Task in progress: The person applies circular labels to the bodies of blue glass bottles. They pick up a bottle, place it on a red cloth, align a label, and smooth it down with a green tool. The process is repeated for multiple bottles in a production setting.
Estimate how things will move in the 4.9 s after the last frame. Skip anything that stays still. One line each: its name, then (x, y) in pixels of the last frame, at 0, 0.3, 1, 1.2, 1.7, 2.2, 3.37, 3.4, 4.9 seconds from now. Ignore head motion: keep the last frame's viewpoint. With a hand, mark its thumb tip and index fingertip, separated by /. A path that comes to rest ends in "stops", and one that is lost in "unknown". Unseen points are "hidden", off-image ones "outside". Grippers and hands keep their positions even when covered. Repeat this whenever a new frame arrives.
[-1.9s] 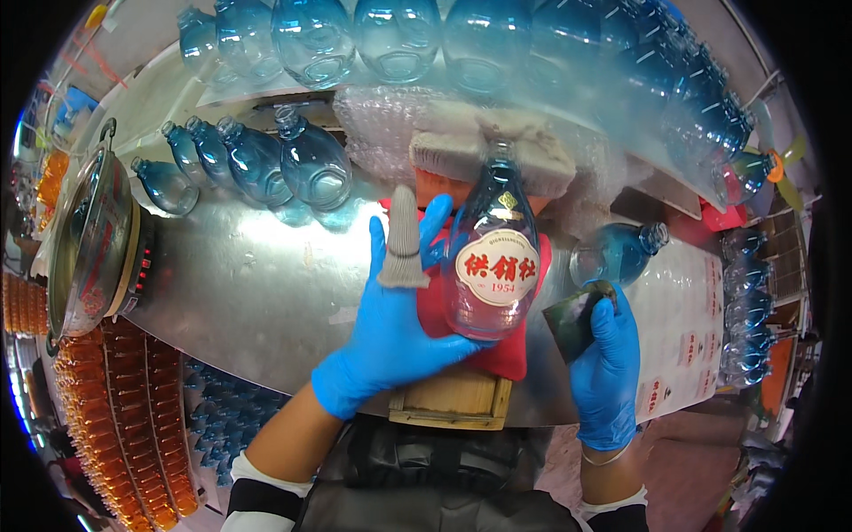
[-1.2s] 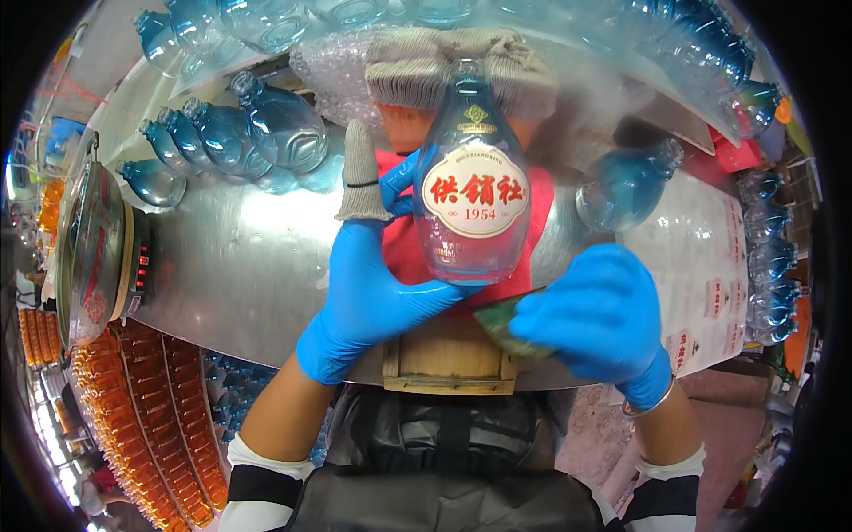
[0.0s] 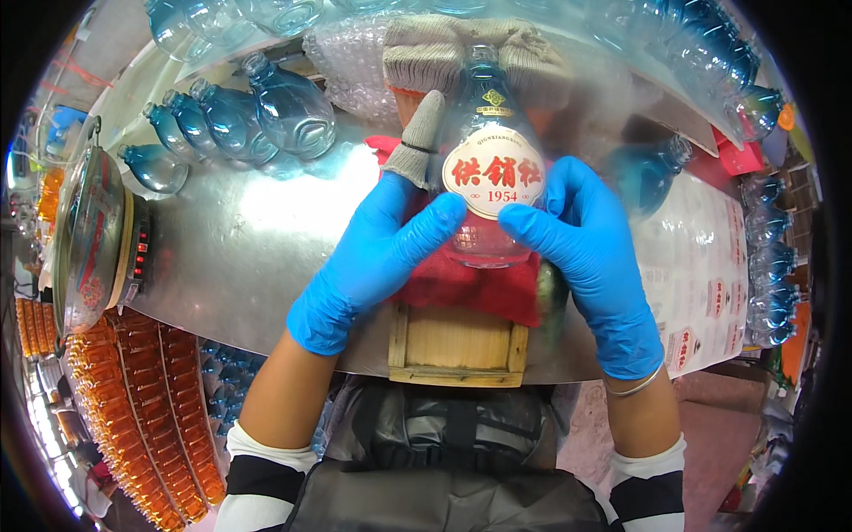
blue glass bottle with label: (490, 166) (489, 164) (491, 170) (497, 169) (485, 176) (484, 181) (473, 186) (474, 184) (431, 184)
green scraper: (547, 295) (566, 298) (587, 234) (518, 280) (583, 255) (561, 259) (571, 271) (573, 271) hidden
left hand: (461, 198)/(434, 107) (453, 196)/(423, 109) (504, 263)/(398, 103) (520, 275)/(402, 114) (468, 196)/(448, 131) (448, 158)/(448, 140) (444, 219)/(440, 145) (442, 220)/(441, 148) (410, 162)/(429, 158)
right hand: (503, 212)/(554, 213) (523, 226)/(549, 208) (609, 221)/(602, 205) (536, 340)/(510, 325) (554, 174)/(572, 191) (505, 177)/(539, 183) (511, 212)/(527, 194) (512, 210)/(526, 193) (463, 155)/(479, 184)

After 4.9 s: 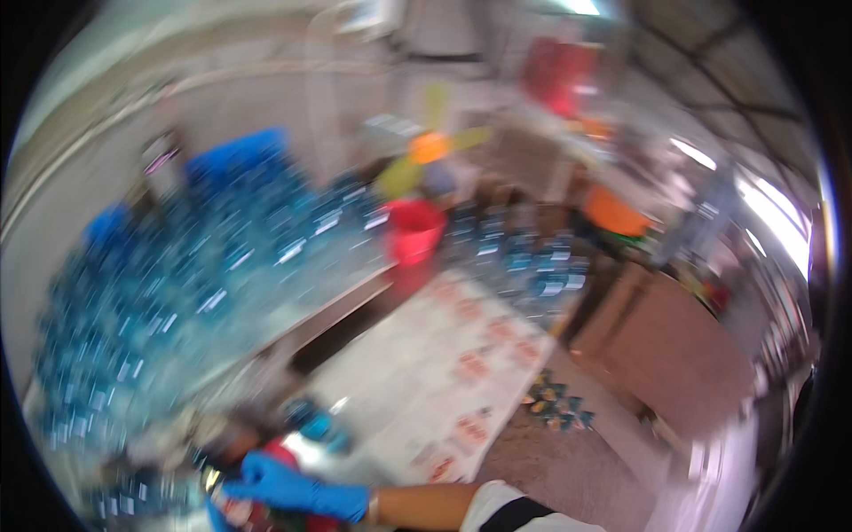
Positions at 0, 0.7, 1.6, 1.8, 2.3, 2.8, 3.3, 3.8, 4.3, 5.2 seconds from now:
green scraper: hidden (304, 515) (291, 502) (300, 481) (228, 458) (230, 455) (232, 475) (209, 449) (248, 515) (321, 501)
left hand: (225, 486)/(233, 473) (232, 502)/(226, 469) (294, 530)/(223, 479) outside/(217, 479) (287, 529)/(206, 467) outside/(232, 479) (296, 530)/(223, 492) (300, 517)/(225, 482) (297, 513)/(227, 494) (285, 531)/(235, 512)
right hand: (232, 482)/(255, 483) (263, 490)/(276, 482) (241, 471)/(260, 471) (262, 433)/(275, 459) (225, 456)/(224, 438) (227, 455)/(224, 437) (229, 476)/(216, 458) (213, 452)/(193, 437) outside (287, 470)/(298, 477)

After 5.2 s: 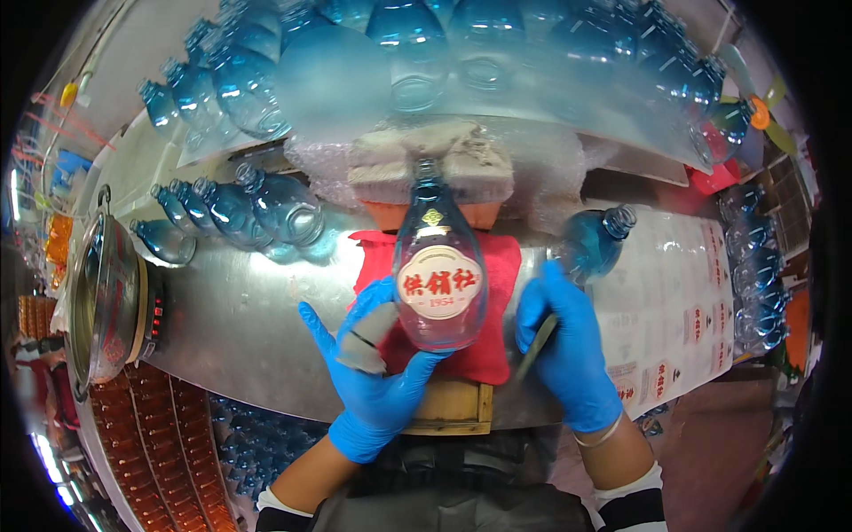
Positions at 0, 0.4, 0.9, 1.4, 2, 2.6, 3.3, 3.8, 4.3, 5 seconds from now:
blue glass bottle with label: (438, 263) (427, 268) (426, 265) (438, 264) (435, 262) (439, 261) (429, 261) (438, 274) (464, 301) (635, 497)
green scraper: (537, 346) (505, 357) (502, 347) (495, 291) (448, 275) (514, 334) (510, 340) (531, 314) (468, 310) (613, 531)
left hand: (438, 351)/(394, 290) (427, 340)/(384, 266) (431, 344)/(382, 266) (448, 342)/(401, 245) (453, 340)/(387, 242) (443, 341)/(387, 243) (446, 383)/(383, 310) (404, 295)/(427, 236) (271, 235)/(336, 183) (624, 322)/(617, 167)
right hand: (531, 279)/(528, 296) (461, 296)/(479, 285) (458, 269)/(472, 264) (509, 269)/(515, 248) (487, 312)/(451, 303) (529, 353)/(501, 357) (511, 329)/(523, 325) (565, 283)/(541, 278) (396, 227)/(415, 200) (638, 507)/(642, 505)

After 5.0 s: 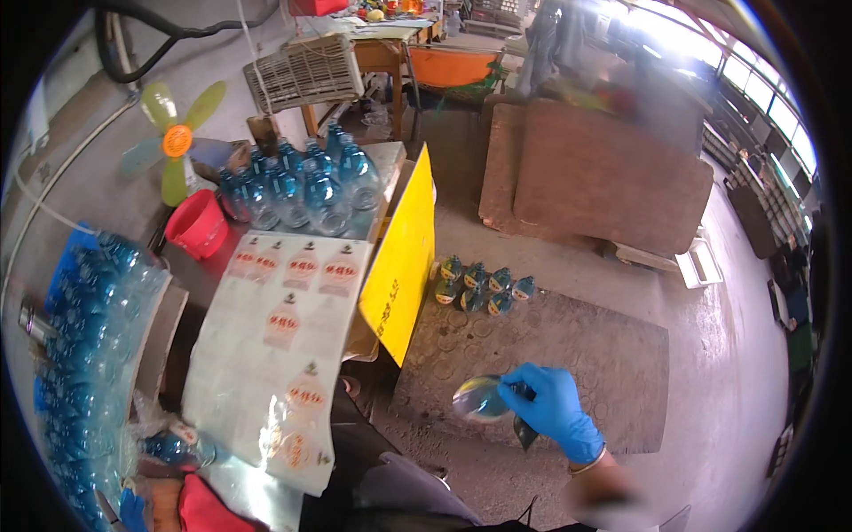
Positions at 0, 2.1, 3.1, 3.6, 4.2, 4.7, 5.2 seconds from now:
right hand: (503, 392)/(508, 381) (105, 477)/(126, 491) unknown

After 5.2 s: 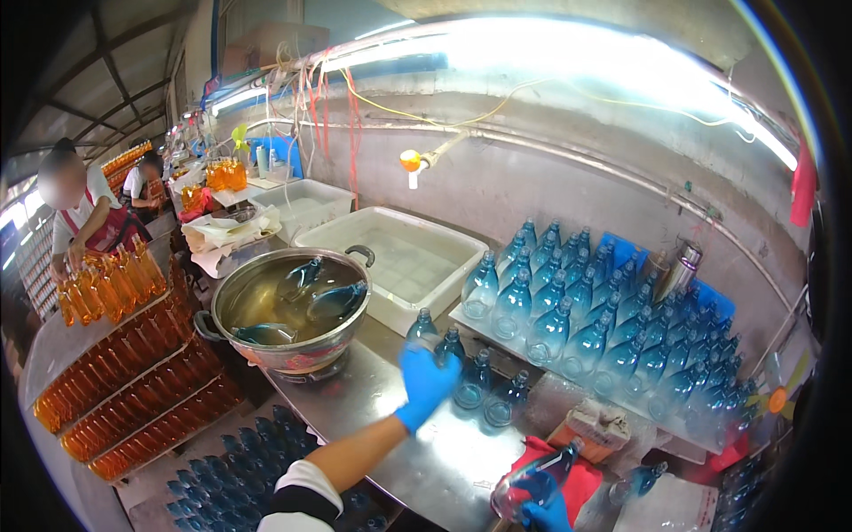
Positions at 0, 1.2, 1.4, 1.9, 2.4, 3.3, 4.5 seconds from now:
green scraper: hidden hidden hidden (556, 530) (565, 515) hidden outside
blue glass bottle: (532, 481) (591, 500) (573, 492) (568, 467) (579, 457) (575, 454) (546, 454)
blue glass bottle: (422, 335) (252, 295) (252, 296) hidden hidden hidden hidden
left hand: (459, 356)/(447, 347) (247, 264)/(250, 264) (251, 262)/(244, 263) (550, 468)/(558, 447) (581, 481)/(567, 441) (590, 465)/(573, 441) (547, 447)/(542, 432)
right hand: (523, 503)/(527, 479) (571, 523)/(592, 492) (561, 506)/(578, 489) (562, 476)/(578, 465) (595, 472)/(595, 453) (558, 487)/(584, 460) outside

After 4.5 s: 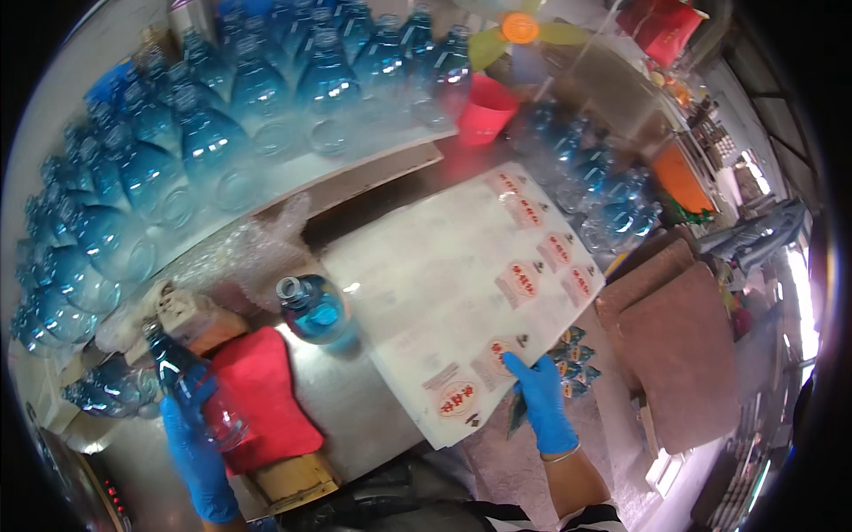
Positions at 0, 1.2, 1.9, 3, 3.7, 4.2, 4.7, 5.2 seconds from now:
green scraper: (516, 410) (268, 427) (274, 457) (295, 451) (300, 446) (303, 447) (317, 393) (267, 487)
round label with red characters: (501, 356) (209, 417) (216, 400) (202, 385) stops
left hand: (171, 402)/(173, 368) (201, 425)/(185, 356) (187, 390)/(195, 352) (208, 424)/(184, 365) (214, 426)/(181, 365) (208, 426)/(183, 366) (216, 428)/(183, 367) (219, 429)/(185, 366)
right hand: (513, 355)/(514, 357) (215, 413)/(210, 388) (230, 428)/(262, 403) (239, 409)/(246, 386) (240, 401)/(249, 386) (244, 405)/(249, 387) (304, 332)/(292, 353) (295, 505)/(281, 477)

